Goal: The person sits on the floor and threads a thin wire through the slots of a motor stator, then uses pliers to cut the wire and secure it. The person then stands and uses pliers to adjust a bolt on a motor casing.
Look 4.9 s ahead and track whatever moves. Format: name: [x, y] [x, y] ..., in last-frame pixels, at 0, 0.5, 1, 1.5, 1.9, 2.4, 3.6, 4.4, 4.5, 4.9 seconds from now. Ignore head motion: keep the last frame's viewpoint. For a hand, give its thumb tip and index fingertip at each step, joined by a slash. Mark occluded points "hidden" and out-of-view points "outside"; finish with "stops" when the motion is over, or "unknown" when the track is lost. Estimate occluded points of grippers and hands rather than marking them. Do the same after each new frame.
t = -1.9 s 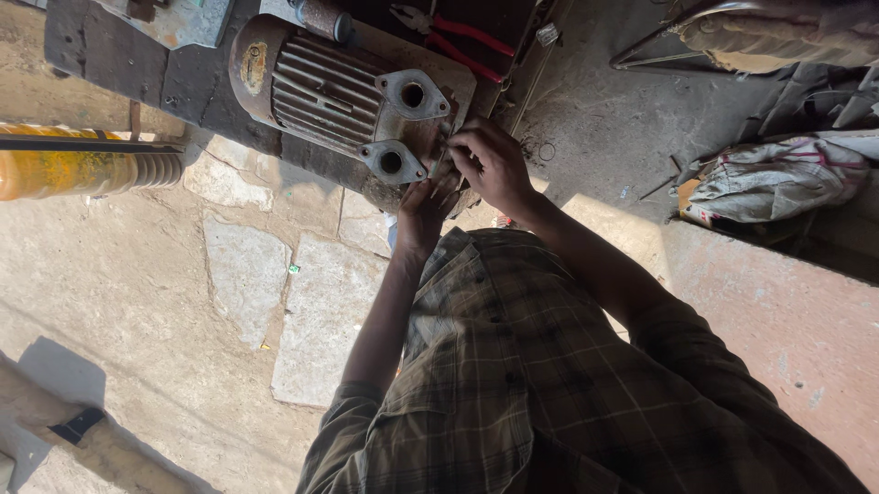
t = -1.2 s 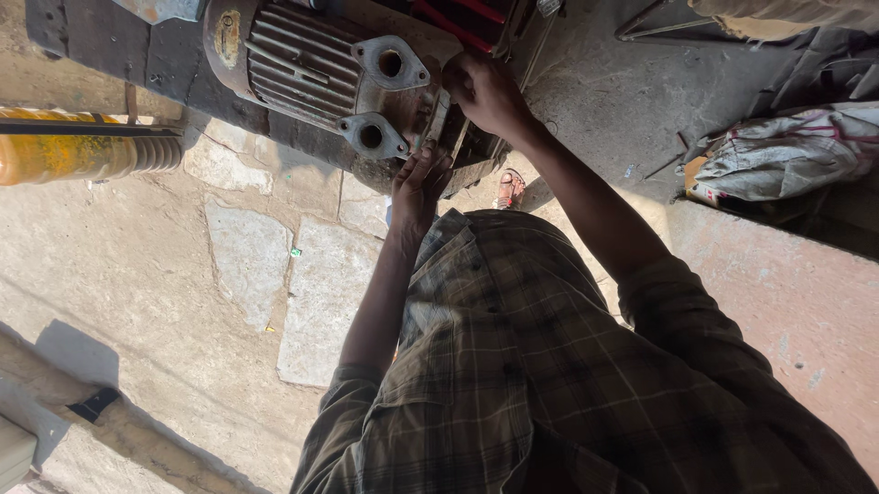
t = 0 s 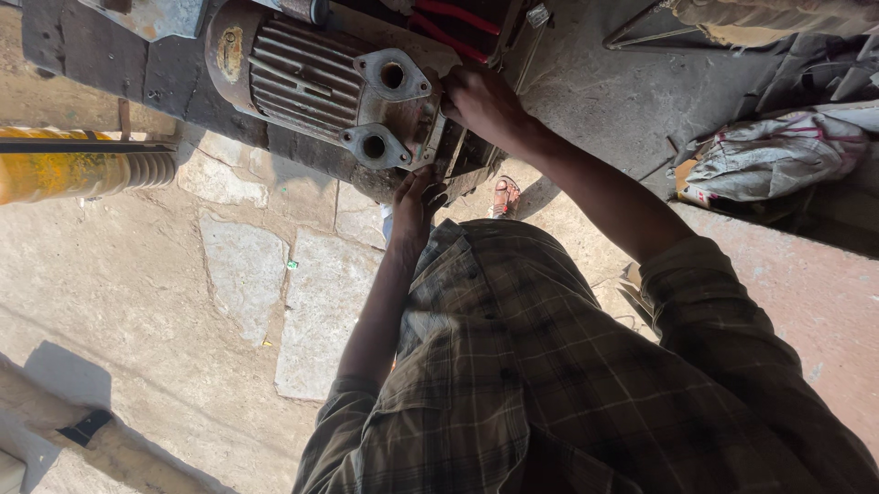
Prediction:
red-handled pliers: [446, 21] [446, 21] [446, 21] [446, 21] [446, 21] [446, 21] [442, 0] [472, 83] [475, 92] [487, 122]
small metal bolt: hidden hidden hidden [432, 118] [430, 111] [448, 115] hidden hidden hidden [446, 84]
left hand: [426, 172]/[433, 169] [416, 183]/[423, 181] [424, 174]/[434, 171] [414, 181]/[423, 179] [421, 176]/[430, 174] [419, 178]/[429, 177] [379, 179]/[391, 177] [459, 154]/[467, 151] [464, 155]/[470, 147] [477, 117]/[482, 98]
right hand: [451, 104]/[452, 88] [453, 95]/[456, 101] [475, 87]/[473, 86] [437, 125]/[456, 138] [435, 126]/[439, 117] [454, 123]/[457, 113] outside unknown

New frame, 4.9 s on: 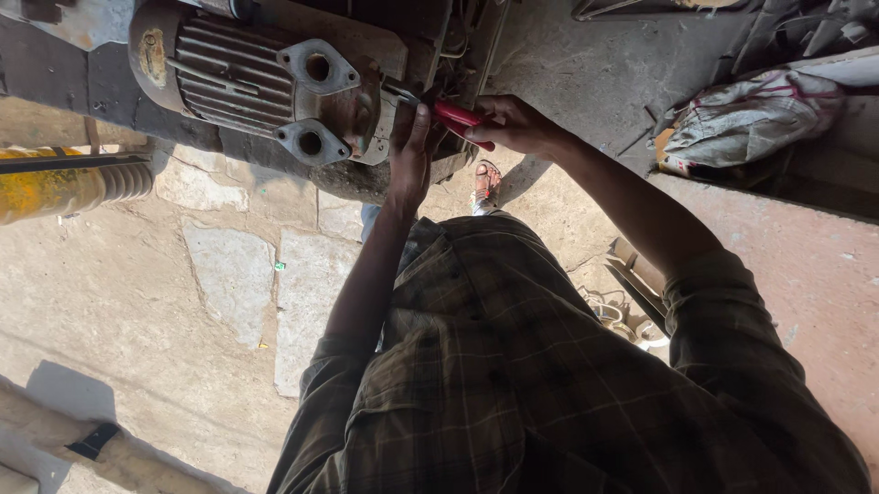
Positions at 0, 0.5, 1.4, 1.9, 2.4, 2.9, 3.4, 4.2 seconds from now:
red-handled pliers: [439, 113] [443, 101] [447, 105] [453, 100] [466, 92] [488, 105] [487, 93] [478, 109]
small metal bolt: [383, 85] [383, 85] [382, 81] [392, 81] [395, 82] hidden hidden [404, 74]
left hand: [420, 110]/[427, 90] [411, 99]/[419, 85] [418, 106]/[417, 92] [422, 107]/[425, 95] [481, 83]/[499, 85] [489, 71]/[504, 85] [500, 80]/[517, 88] [473, 96]/[488, 80]
right hand: [468, 139]/[464, 123] [467, 119]/[458, 107] [476, 102]/[468, 108] [480, 104]/[484, 112] [498, 116]/[498, 91] [528, 110]/[523, 91] [507, 124]/[510, 113] [502, 143]/[494, 150]

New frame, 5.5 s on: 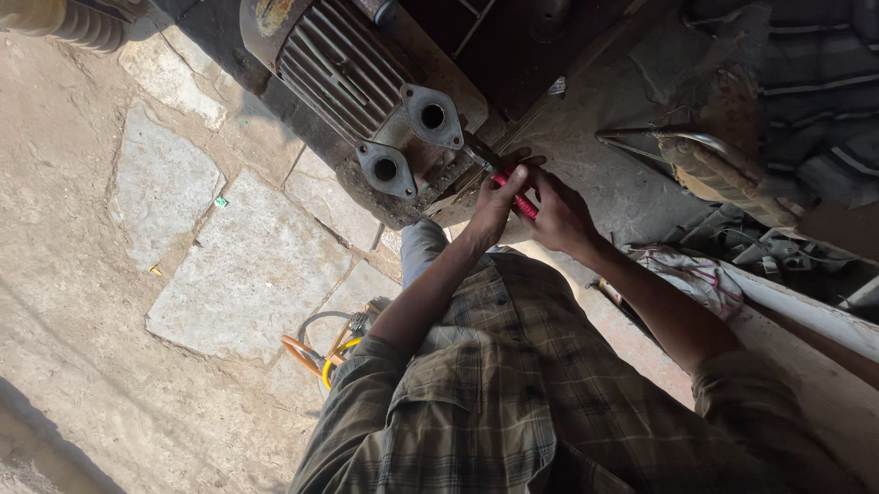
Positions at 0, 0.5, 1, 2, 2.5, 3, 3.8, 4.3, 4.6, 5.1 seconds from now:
left hand: [519, 168]/[528, 156] [515, 162]/[525, 171] [517, 153]/[531, 168] [506, 167]/[516, 186] [528, 168]/[529, 170] [518, 159]/[528, 176] [524, 169]/[536, 154] [499, 147]/[523, 168] [507, 148]/[520, 175] [517, 163]/[523, 170]
right hand: [518, 220]/[524, 177] [533, 196]/[507, 205] [509, 218]/[533, 168] [525, 205]/[511, 195] [520, 209]/[534, 171] [513, 227]/[536, 175] [520, 214]/[525, 195] [516, 228]/[536, 165] [523, 237]/[526, 179] [519, 231]/[555, 192]

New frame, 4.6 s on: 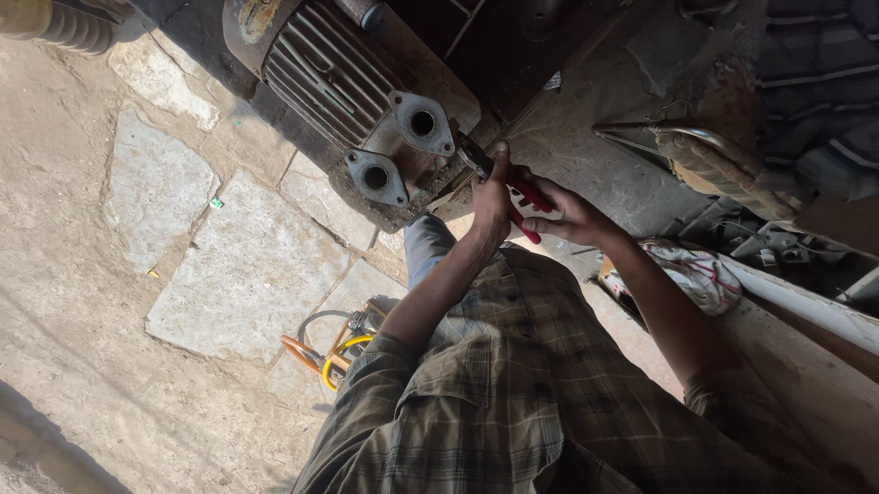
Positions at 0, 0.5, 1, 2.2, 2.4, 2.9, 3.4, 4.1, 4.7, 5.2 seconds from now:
left hand: [501, 147]/[515, 173] [511, 161]/[517, 169] [510, 157]/[525, 173] [513, 162]/[525, 181] [512, 165]/[527, 182] [514, 175]/[532, 171] [512, 162]/[520, 174] [505, 162]/[515, 182] [498, 168]/[526, 175] [526, 174]/[533, 171]
right hand: [518, 236]/[521, 177] [515, 230]/[550, 189] [525, 197]/[513, 214] [519, 215]/[544, 178] [530, 216]/[530, 193] [524, 214]/[517, 223] [509, 223]/[527, 184] [517, 220]/[539, 181] [522, 205]/[507, 215] [516, 218]/[534, 182]

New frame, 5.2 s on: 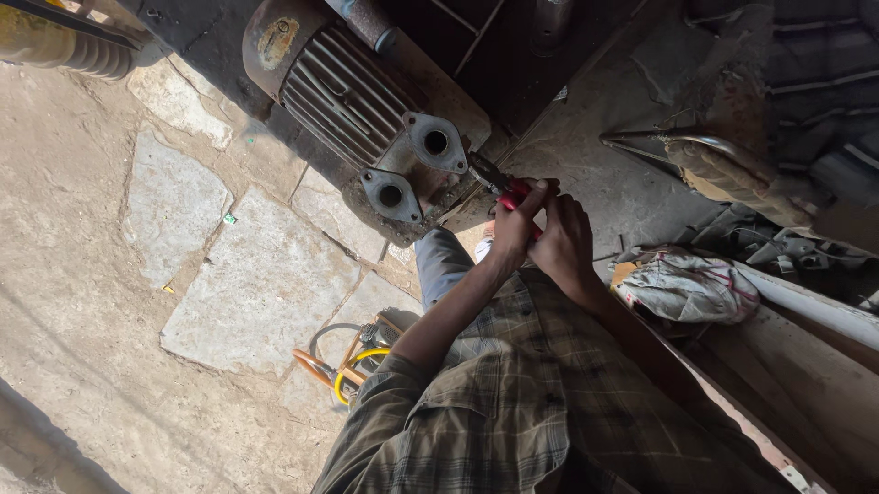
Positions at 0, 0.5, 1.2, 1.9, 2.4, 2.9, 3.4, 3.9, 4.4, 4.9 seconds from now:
left hand: [539, 184]/[545, 181] [525, 172]/[536, 187] [524, 185]/[526, 191] [479, 171]/[494, 164] [472, 166]/[485, 159] [475, 166]/[486, 160] [473, 168]/[481, 163] [465, 176]/[476, 165] [470, 179]/[484, 168] [469, 176]/[471, 166]
right hand: [528, 227]/[547, 191] [525, 242]/[542, 197] [534, 223]/[543, 201] [521, 225]/[512, 222] [528, 216]/[526, 226] [528, 216]/[527, 223] [531, 212]/[526, 225] [529, 207]/[535, 224] [514, 223]/[512, 220] [536, 191]/[514, 219]

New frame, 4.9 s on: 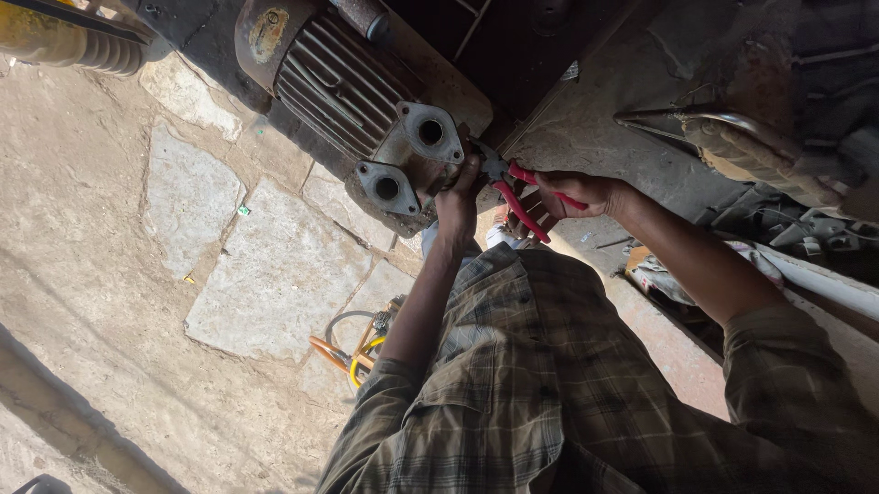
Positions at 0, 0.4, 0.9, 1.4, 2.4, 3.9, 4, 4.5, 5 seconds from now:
red-handled pliers: [514, 185] [515, 188] [506, 172] [511, 178] [511, 178] [560, 190] [555, 186] [504, 183] [506, 180]
left hand: [471, 162]/[473, 151] [479, 180]/[500, 182] [479, 169]/[489, 154] [464, 162]/[468, 151] [460, 161]/[468, 150] [469, 146]/[476, 140] [467, 146]/[472, 137] [456, 159]/[467, 151] [457, 162]/[465, 150]
right hand: [539, 175]/[517, 204] [529, 192]/[515, 222] [529, 209]/[539, 171] [527, 193]/[505, 204] [527, 194]/[505, 205] [559, 212]/[558, 186] [556, 212]/[554, 183] [517, 208]/[509, 196] [517, 199]/[502, 201]

